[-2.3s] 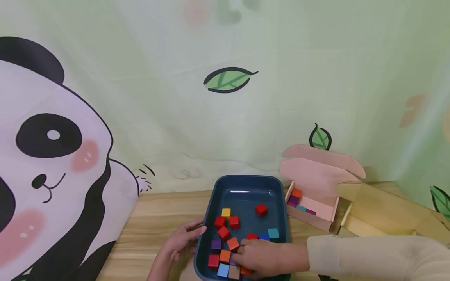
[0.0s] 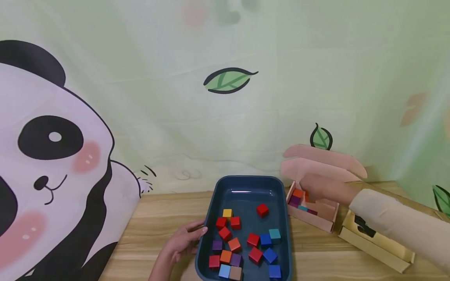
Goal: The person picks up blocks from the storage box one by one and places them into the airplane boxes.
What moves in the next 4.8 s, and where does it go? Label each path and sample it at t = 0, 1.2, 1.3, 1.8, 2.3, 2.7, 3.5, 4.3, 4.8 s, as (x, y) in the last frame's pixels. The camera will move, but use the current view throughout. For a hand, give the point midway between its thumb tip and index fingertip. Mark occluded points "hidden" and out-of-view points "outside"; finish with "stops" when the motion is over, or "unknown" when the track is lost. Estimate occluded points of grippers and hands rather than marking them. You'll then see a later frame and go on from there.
orange wooden cube: (234, 244) (234, 244) (234, 244) (234, 244) (234, 244) (234, 244) (234, 247) (241, 229) (264, 210)

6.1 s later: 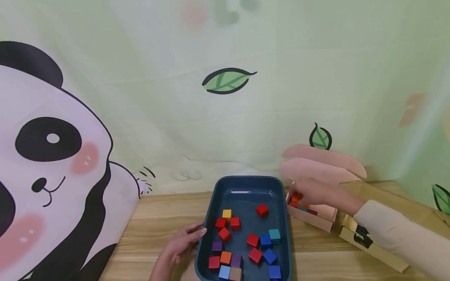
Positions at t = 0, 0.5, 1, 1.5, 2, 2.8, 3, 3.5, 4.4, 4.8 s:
orange wooden cube: (296, 198) (306, 194) hidden hidden hidden hidden (316, 201) stops
purple wooden cube: (217, 247) (217, 247) (217, 247) (217, 247) (217, 247) (217, 247) (217, 247) (217, 247) (215, 245) (220, 233)
right hand: (285, 198) (295, 195) (302, 196) (300, 195) (300, 197) (288, 190) (272, 196) (229, 216) (213, 240) (216, 229)

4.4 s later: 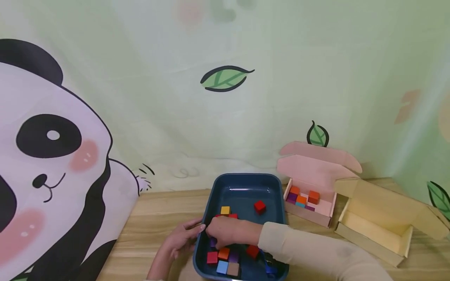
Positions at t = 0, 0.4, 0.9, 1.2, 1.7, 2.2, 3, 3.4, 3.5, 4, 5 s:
purple wooden cube: (213, 241) (218, 229) (249, 199) (278, 189) (302, 185) (302, 190) stops
right hand: (212, 237) (214, 225) (245, 195) (277, 186) (292, 184) (294, 185) (287, 187) (292, 189) (296, 190) (292, 188) (262, 228)

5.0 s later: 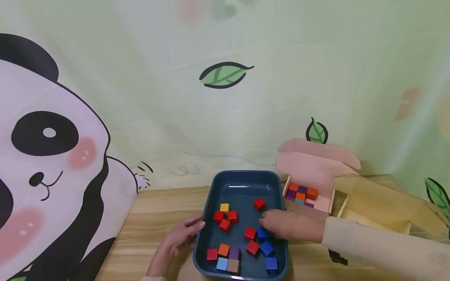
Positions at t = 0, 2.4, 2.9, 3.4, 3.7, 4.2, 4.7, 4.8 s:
right hand: (261, 225) (299, 191) (296, 193) (296, 194) (279, 190) (255, 229) stops

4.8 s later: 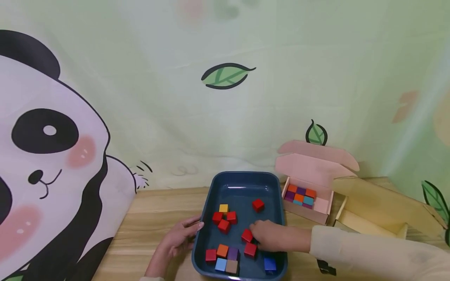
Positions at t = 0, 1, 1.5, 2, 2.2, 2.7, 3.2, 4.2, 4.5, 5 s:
blue wooden cube: hidden (258, 226) (295, 193) hidden hidden hidden (322, 197) stops
right hand: (251, 232) (253, 220) (287, 192) (304, 189) (304, 190) (303, 192) (279, 194) (258, 236) (258, 235) (256, 231)

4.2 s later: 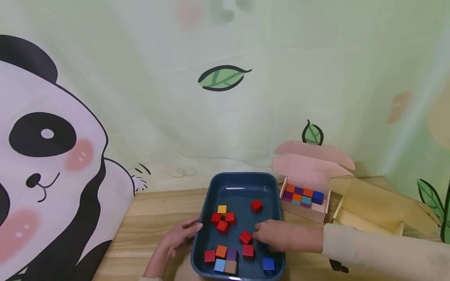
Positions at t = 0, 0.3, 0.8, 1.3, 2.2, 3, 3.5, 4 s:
blue wooden cube: hidden hidden hidden (279, 208) (316, 204) stops
right hand: (256, 236) (257, 235) (254, 232) (273, 200) (307, 197) (304, 197) (290, 185) unknown

